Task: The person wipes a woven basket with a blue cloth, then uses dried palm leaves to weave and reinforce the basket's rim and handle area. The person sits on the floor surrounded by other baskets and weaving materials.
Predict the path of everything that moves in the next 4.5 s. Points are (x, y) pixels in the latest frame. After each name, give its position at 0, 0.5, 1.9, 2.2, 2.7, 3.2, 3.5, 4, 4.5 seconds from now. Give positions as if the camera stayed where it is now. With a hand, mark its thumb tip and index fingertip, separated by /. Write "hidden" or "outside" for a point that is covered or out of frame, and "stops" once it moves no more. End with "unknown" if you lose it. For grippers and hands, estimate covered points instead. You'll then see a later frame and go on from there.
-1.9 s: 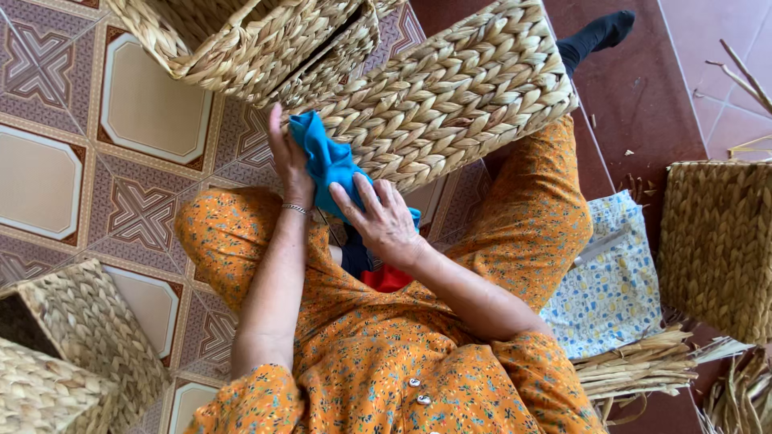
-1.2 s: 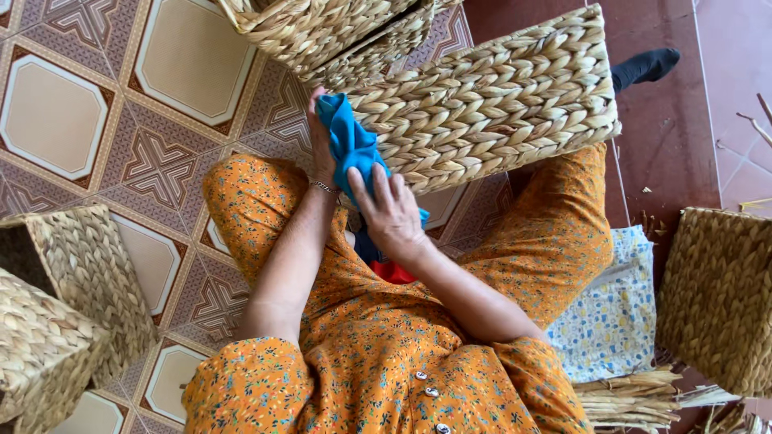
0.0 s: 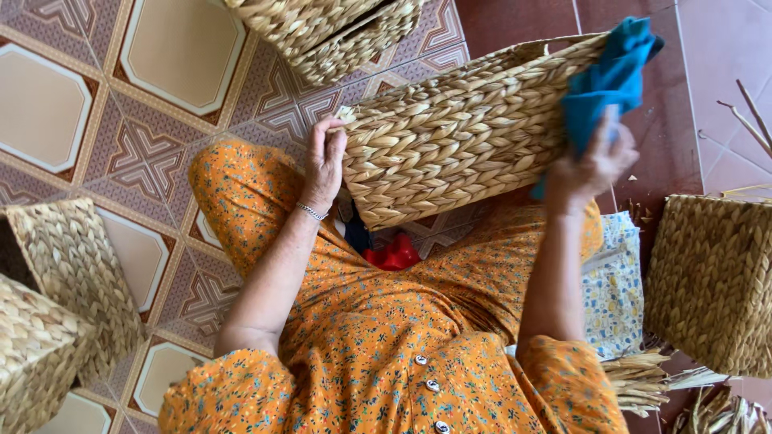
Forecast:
woven rectangular basket with unfinished handles: (464, 135) (472, 128) (486, 135) (470, 149) (472, 122) (463, 91) (487, 83) (459, 86) (555, 109)
blue cloth: (606, 87) (475, 112) (360, 171) (626, 82) (385, 193) (518, 106) (479, 130) (609, 101) (695, 138)
left hand: (341, 134)/(342, 124) (329, 123)/(334, 117) (382, 204)/(363, 176) (388, 203)/(366, 168) (352, 149)/(337, 120) (351, 100)/(335, 65) (375, 92)/(374, 49) outside (563, 14)/(527, 50)
right hand: (583, 144)/(615, 104) (501, 155)/(500, 133) (400, 216)/(374, 191) (627, 133)/(644, 90) (426, 234)/(401, 211) (520, 173)/(516, 144) (511, 180)/(501, 152) (597, 129)/(625, 104) (673, 189)/(725, 143)

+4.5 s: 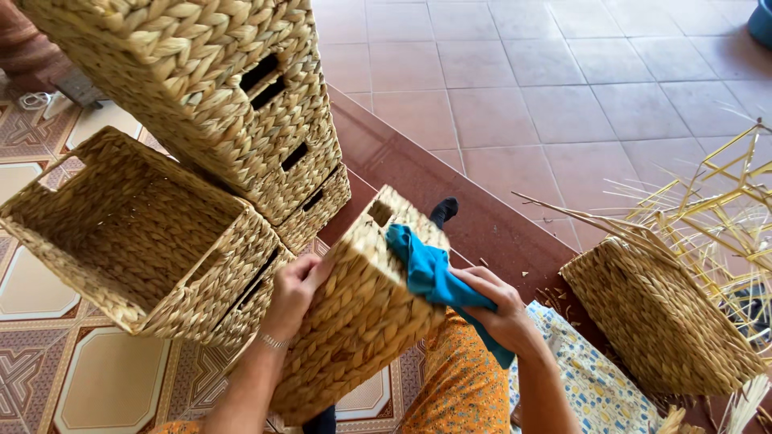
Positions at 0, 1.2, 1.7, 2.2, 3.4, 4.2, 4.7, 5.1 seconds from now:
woven rectangular basket with unfinished handles: (356, 307) (362, 264) (366, 267) (341, 296) (358, 269) (360, 296) stops
blue cloth: (437, 275) (312, 315) (310, 291) (381, 234) (299, 357) (445, 247) (441, 245) (437, 247)
left hand: (326, 263)/(328, 284) (277, 268)/(282, 290) (278, 264)/(288, 270) (281, 265)/(282, 269) (275, 274)/(284, 295) (339, 284)/(344, 270) (333, 303)/(340, 287) (342, 287)/(342, 265)
right hand: (458, 305)/(449, 270) (374, 332)/(339, 320) (344, 339)/(320, 324) (381, 278)/(389, 242) (364, 378)/(327, 375) (444, 283)/(451, 261) (439, 285)/(449, 263) (436, 283)/(445, 261)

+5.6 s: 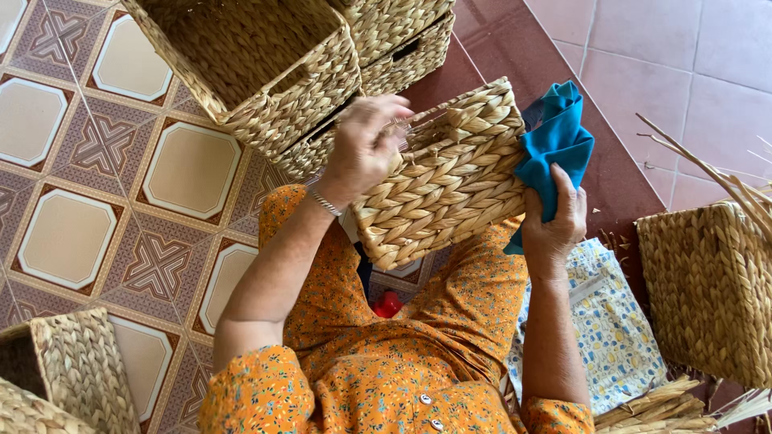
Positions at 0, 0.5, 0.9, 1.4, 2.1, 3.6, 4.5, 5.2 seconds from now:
woven rectangular basket with unfinished handles: (440, 175) (453, 173) (444, 191) (449, 194) (437, 189) hidden (441, 191) (449, 186)
blue cloth: (554, 147) (377, 220) (555, 173) (381, 263) (445, 202) (543, 311) stops
dried palm leaf strand: hidden hidden hidden hidden hidden (623, 408) (485, 257) (458, 258)
left hand: (407, 133)/(411, 117) (395, 134)/(377, 145) (401, 138)/(374, 153) (407, 156)/(401, 146) (384, 176)/(393, 156) unknown
right hand: (528, 189)/(554, 166) (400, 270)/(385, 255) (536, 217)/(550, 196) (411, 309)/(391, 288) (438, 267)/(435, 253) (588, 409)/(596, 411) (528, 279)/(528, 275) (467, 268)/(467, 253)

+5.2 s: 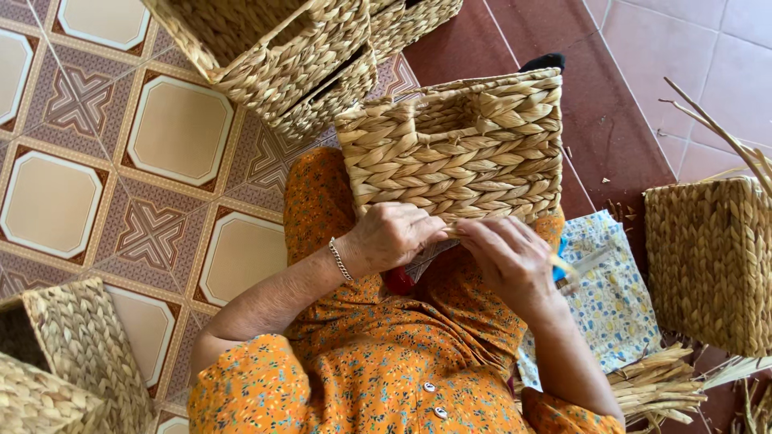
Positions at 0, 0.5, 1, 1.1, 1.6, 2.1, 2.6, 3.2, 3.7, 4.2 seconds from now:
woven rectangular basket with unfinished handles: (452, 151) (444, 181) (401, 173) (391, 153) (338, 81) (346, 79) (357, 97) (433, 143) (457, 140) (447, 169)
dried palm leaf strand: (464, 230) (563, 160) (546, 251) (529, 274) (521, 316) stops
dried palm leaf strand: hidden hidden hidden hidden hidden (572, 354) (581, 349) outside (581, 216) (635, 222)
left hand: (443, 236)/(438, 220) (496, 133)/(492, 83) (449, 125)/(461, 105) (439, 111)/(452, 87) (378, 50)/(381, 42) (385, 38)/(389, 19) (394, 61)/(399, 36) (475, 95)/(486, 61) (488, 168)/(492, 160) (510, 105)/(502, 63)
right hand: (473, 240)/(473, 224) (556, 170)/(568, 162) (555, 244)/(557, 241) (525, 266)/(526, 258) (550, 341)/(562, 341) (542, 343)/(551, 347) (549, 345)/(546, 342) (735, 361)/(752, 357) (560, 227)/(577, 207) (575, 148)/(582, 131)

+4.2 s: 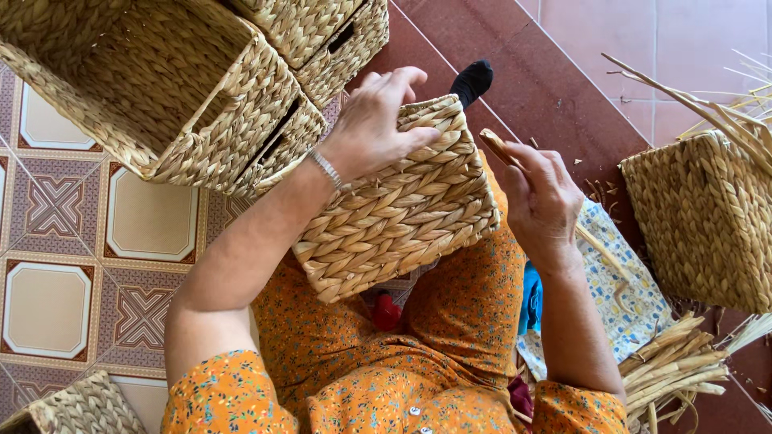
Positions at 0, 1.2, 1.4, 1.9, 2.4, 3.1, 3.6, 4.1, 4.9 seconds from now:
woven rectangular basket with unfinished handles: (392, 205) (351, 215) (347, 217) (348, 219) (351, 217) (344, 222) (349, 223) (351, 225) (368, 230)
dried palm leaf strand: (581, 233) (521, 202) (517, 202) (505, 181) (510, 173) (502, 183) (519, 177) (467, 187) (542, 175)
left hand: (439, 133)/(423, 94) (402, 208)/(398, 190) (401, 210)/(398, 190) (404, 211)/(394, 193) (405, 207)/(399, 188) (404, 208)/(399, 193) (405, 220)/(406, 197) (407, 212)/(407, 206) (437, 197)/(448, 197)
right hand: (511, 165)/(513, 149) (437, 201)/(434, 188) (429, 207)/(426, 194) (431, 211)/(426, 200) (452, 192)/(456, 182) (433, 204)/(427, 194) (433, 200)/(444, 187) (443, 196)/(441, 182) (457, 196)/(463, 195)

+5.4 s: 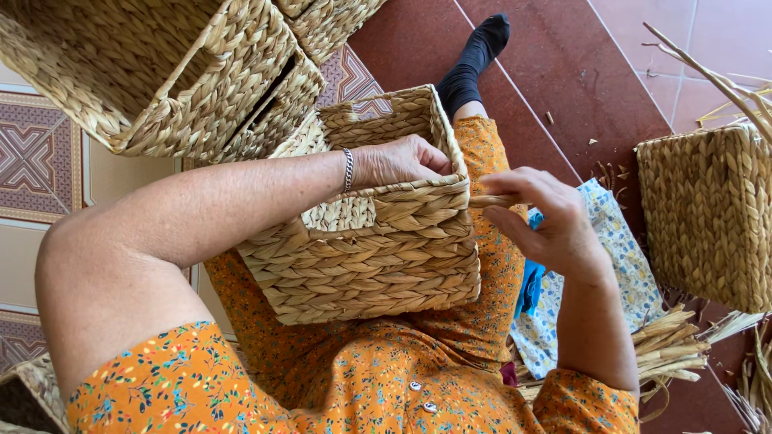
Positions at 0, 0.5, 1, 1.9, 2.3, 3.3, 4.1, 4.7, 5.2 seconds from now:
dried palm leaf strand: (501, 200) (584, 186) (552, 182) (378, 145) (471, 196) (474, 212) (473, 217) (485, 248) (490, 212)
left hand: (450, 187)/(458, 190) (414, 203)/(405, 205) (428, 196)/(443, 198) (328, 60)/(323, 86) (430, 165)/(436, 160) (449, 203)/(464, 200) (444, 207)/(461, 210) (453, 201)/(465, 197) (436, 219)/(440, 207)
right hand: (485, 213)/(485, 191) (489, 198)/(494, 177) (492, 195)/(494, 179) (478, 198)/(483, 185) (456, 236)/(457, 211) (458, 233)/(458, 221) (463, 222)/(472, 223) (467, 220)/(473, 228) (486, 219)/(496, 219)

